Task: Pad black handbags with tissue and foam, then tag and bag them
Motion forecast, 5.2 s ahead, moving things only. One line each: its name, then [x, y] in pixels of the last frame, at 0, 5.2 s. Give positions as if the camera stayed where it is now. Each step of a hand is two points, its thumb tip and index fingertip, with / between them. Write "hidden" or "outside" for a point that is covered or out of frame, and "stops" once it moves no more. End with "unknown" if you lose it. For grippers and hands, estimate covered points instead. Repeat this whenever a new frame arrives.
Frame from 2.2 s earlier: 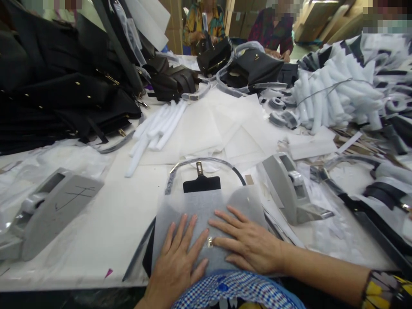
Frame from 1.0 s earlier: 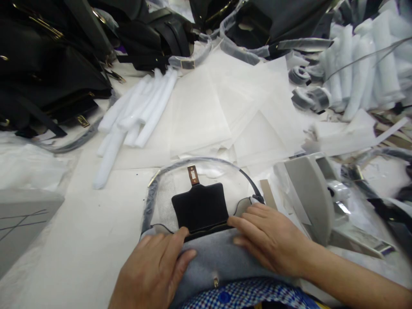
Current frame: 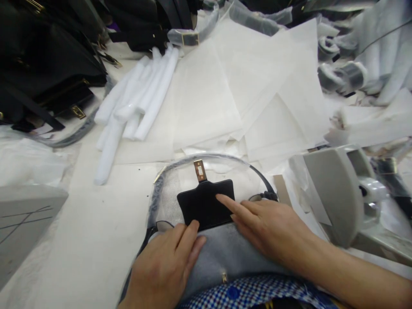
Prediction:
black handbag: [212, 249] [218, 242]
left hand: [198, 240]/[195, 227] [225, 291]/[228, 262]
right hand: [238, 217]/[220, 197] [311, 289]/[274, 267]

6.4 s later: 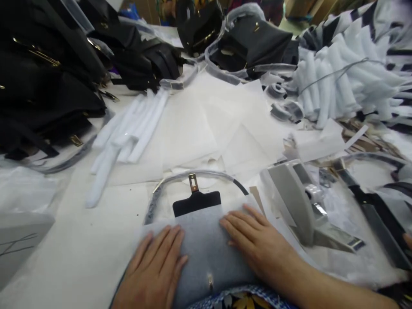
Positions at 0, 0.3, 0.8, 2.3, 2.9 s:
black handbag: [205, 251] [205, 260] [201, 253] [189, 232] [197, 242]
translucent tissue sheet: [205, 251] [207, 267] [207, 262] hidden [205, 293]
left hand: [181, 262]/[184, 237] [183, 273]/[183, 250] [187, 246]/[189, 229] unknown
right hand: [229, 244]/[220, 224] [232, 245]/[230, 238] [218, 231]/[206, 216] [199, 212]/[188, 197] [230, 279]/[207, 290]

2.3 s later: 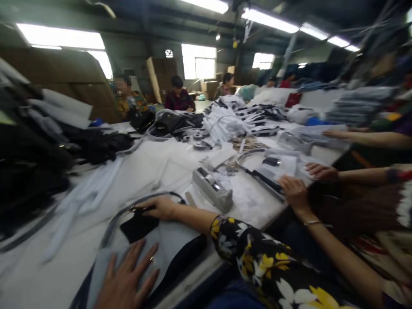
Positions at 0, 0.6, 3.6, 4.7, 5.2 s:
black handbag: [147, 253] [149, 262] stops
right hand: [142, 217]/[132, 211] [164, 249]/[146, 260] [217, 153]/[218, 151] [266, 251]/[253, 242] [221, 165]/[217, 156]

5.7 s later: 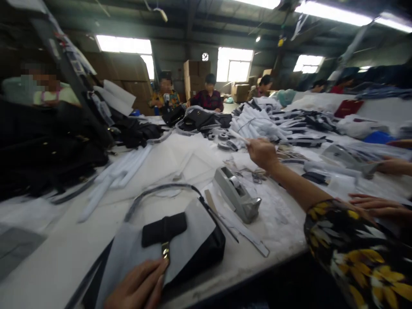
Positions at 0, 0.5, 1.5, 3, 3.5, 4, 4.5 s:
black handbag: [164, 249] [164, 249] [164, 249] [164, 249] [164, 249] [162, 259] [161, 254]
flat white foam pad: [241, 137] [159, 251] [161, 258] [172, 250] [166, 250] [166, 249] [162, 251]
white foam tube: hidden hidden hidden [107, 170] outside outside [173, 303]
left hand: [160, 285]/[170, 267] [157, 287]/[166, 273] outside/[156, 296] [175, 273]/[175, 252] [158, 284]/[174, 252] [166, 289]/[175, 247] [163, 280]/[175, 254]
right hand: [248, 146]/[246, 142] [158, 286]/[151, 252] [166, 281]/[152, 262] [97, 147]/[93, 138] [141, 213]/[130, 199] [203, 296]/[189, 287] [195, 284]/[180, 277]

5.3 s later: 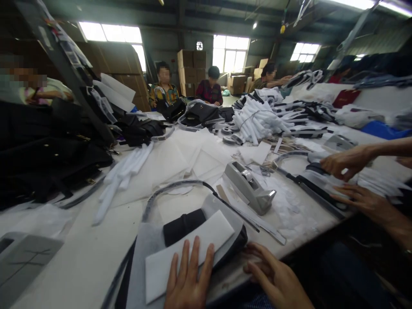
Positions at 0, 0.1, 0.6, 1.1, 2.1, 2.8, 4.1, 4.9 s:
black handbag: [185, 249] [185, 249] [184, 245] [189, 238] [171, 219] [171, 218] [178, 221] [185, 266]
translucent tissue sheet: [180, 246] [180, 246] [180, 242] [159, 248] [135, 249] [134, 248] [137, 254] [178, 264]
flat white foam pad: [189, 253] [189, 246] [186, 248] [160, 261] hidden hidden hidden [186, 262]
white foam tube: [224, 264] [226, 262] [231, 250] [209, 243] [177, 222] [174, 222] [183, 226] outside
thin white paper strip: hidden hidden hidden [234, 197] [220, 202] [217, 248] [235, 292] [207, 208]
left hand: [193, 267]/[212, 244] [193, 267]/[212, 243] [188, 270]/[210, 247] [184, 265]/[187, 245] [167, 251]/[148, 232] [169, 247]/[147, 229] [173, 249]/[157, 231] [191, 281]/[211, 259]
right hand: [252, 261]/[245, 245] [248, 259]/[243, 241] [239, 259]/[235, 237] [240, 254]/[235, 232] [212, 194]/[214, 191] [211, 233]/[208, 230] [208, 248]/[206, 219] [196, 199]/[199, 194]

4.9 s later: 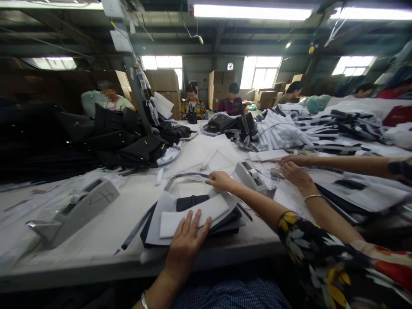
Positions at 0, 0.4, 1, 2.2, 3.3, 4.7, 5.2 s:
thin white paper strip: [214, 191] [208, 185] [215, 190] [211, 189] [211, 209] [215, 206] [216, 213]
left hand: [195, 231]/[210, 218] [191, 237]/[207, 224] [192, 236]/[207, 222] [193, 236]/[206, 222] [193, 234]/[206, 221] [209, 236]/[217, 223] [210, 239]/[216, 222]
right hand: [206, 183]/[209, 181] [203, 175]/[205, 176] [210, 182]/[203, 180] [202, 175]/[200, 174] [223, 221]/[214, 223] [220, 217]/[214, 216] [205, 201]/[209, 204]

